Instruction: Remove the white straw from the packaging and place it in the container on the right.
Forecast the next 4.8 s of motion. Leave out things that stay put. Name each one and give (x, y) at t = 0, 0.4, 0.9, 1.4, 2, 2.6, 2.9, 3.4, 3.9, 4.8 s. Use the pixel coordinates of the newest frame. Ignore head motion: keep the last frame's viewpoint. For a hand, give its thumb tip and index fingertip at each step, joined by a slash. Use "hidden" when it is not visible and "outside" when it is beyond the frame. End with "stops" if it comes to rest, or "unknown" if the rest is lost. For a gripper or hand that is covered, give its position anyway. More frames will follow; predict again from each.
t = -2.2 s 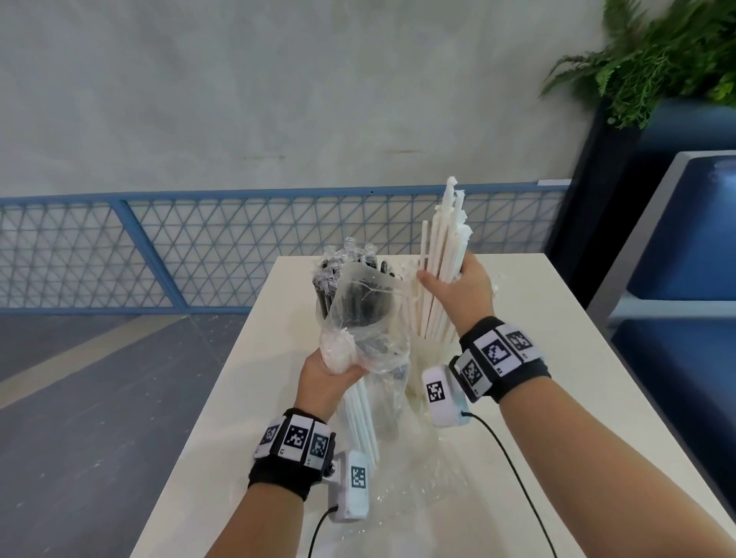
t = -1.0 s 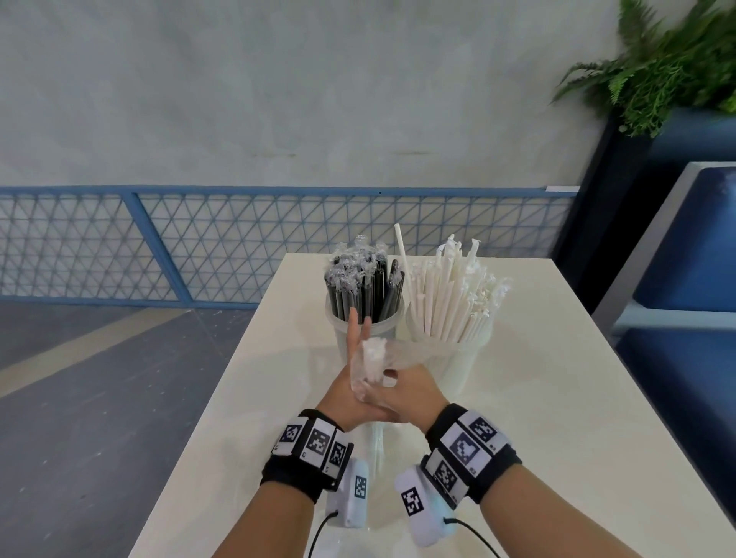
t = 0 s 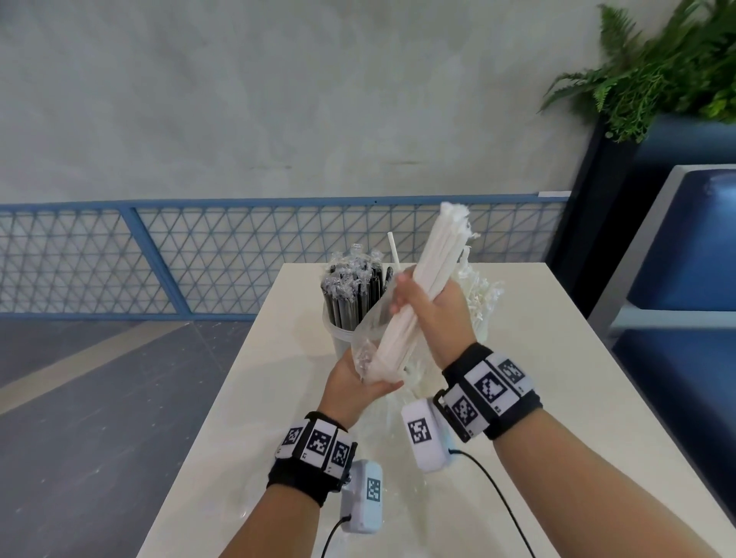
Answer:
bunch of white wrapped straws: (421, 293) (477, 233) (486, 246) (487, 239) (446, 292) (444, 302) stops
clear plastic packaging bag: (377, 385) (372, 381) (375, 391) (371, 386) (363, 375) (341, 399) (347, 422) (366, 463) (351, 466) (372, 468)
left hand: (400, 383)/(386, 347) (372, 364)/(364, 355) (369, 369)/(358, 362) (368, 363)/(355, 360) (359, 343)/(348, 339) (305, 371)/(321, 373) (319, 401)/(269, 370) (277, 420)/(284, 442) (288, 413)/(283, 400) (331, 529)/(333, 433)
right hand: (399, 272)/(396, 297) (457, 207)/(453, 228) (483, 207)/(494, 215) (470, 213)/(474, 223) (424, 297)/(421, 313) (432, 398)/(430, 389) (438, 412)/(427, 408) (448, 431)/(468, 393) (404, 508)/(407, 458) (424, 526)/(442, 447)

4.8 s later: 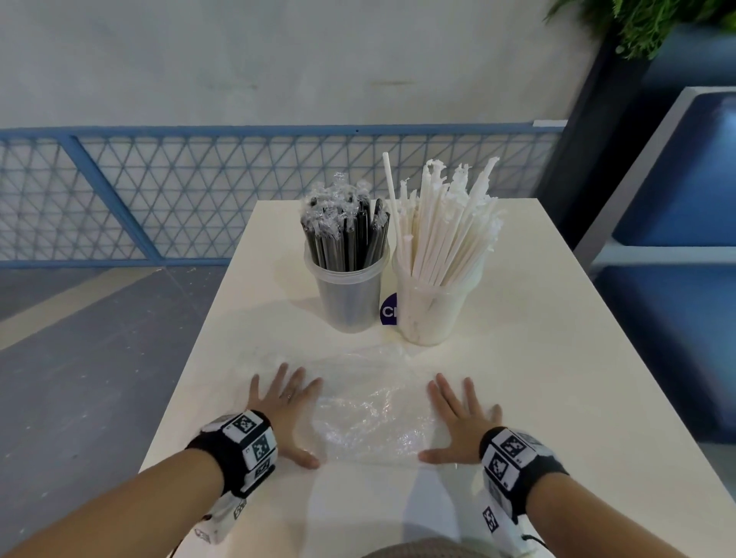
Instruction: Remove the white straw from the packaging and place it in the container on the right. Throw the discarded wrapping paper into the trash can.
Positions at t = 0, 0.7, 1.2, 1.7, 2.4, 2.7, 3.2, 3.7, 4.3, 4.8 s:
bunch of white wrapped straws: (443, 236) (446, 230) (448, 213) (450, 242) (440, 252) (450, 237) (446, 250) stops
clear plastic packaging bag: (362, 408) (407, 394) (407, 394) (407, 394) (407, 394) (407, 394) (407, 394) (366, 389) (365, 399) (328, 349)
left hand: (323, 467)/(321, 376) (446, 279)/(413, 221) (456, 236)/(434, 200) (460, 219)/(442, 147) (442, 281)/(420, 224) (452, 238)/(433, 202) (460, 250)/(428, 182) (353, 369)/(346, 320) (352, 361)/(341, 324) (321, 360)/(298, 344)
right hand: (414, 458)/(431, 385) (437, 269)/(489, 191) (447, 216)/(466, 184) (457, 202)/(474, 160) (428, 279)/(450, 214) (453, 220)/(465, 198) (463, 219)/(480, 191) (378, 365)/(382, 320) (373, 370)/(377, 371) (371, 361)/(374, 350)

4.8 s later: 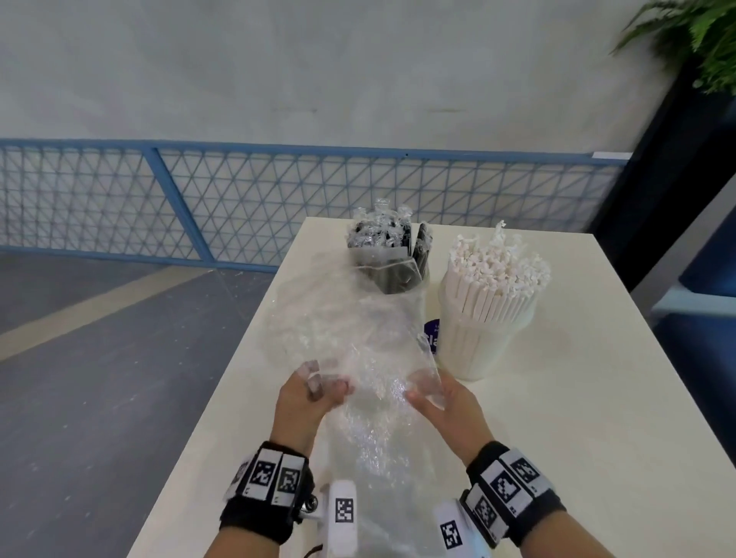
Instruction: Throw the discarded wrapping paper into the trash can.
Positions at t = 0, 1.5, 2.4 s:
clear plastic packaging bag: (362, 374) (394, 432) hidden
left hand: (354, 383)/(333, 364) (370, 412)/(352, 390) unknown
right hand: (403, 391)/(407, 380) (430, 360)/(431, 363) unknown

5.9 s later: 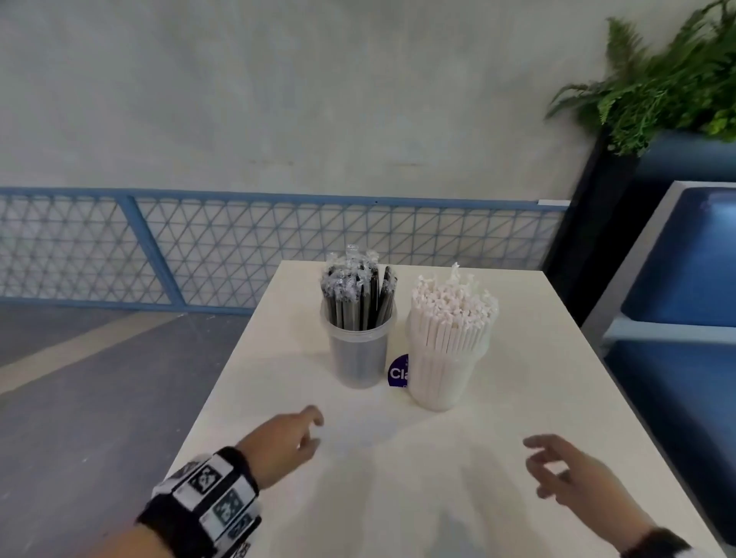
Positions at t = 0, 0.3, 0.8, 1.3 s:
bunch of white wrapped straws: (451, 322) (451, 322) (451, 299) (446, 267)
clear cup of black straws: (359, 330) (359, 330) (367, 315) (377, 290)
clear cup for white straws: (442, 374) (442, 374) (442, 348) (438, 313)

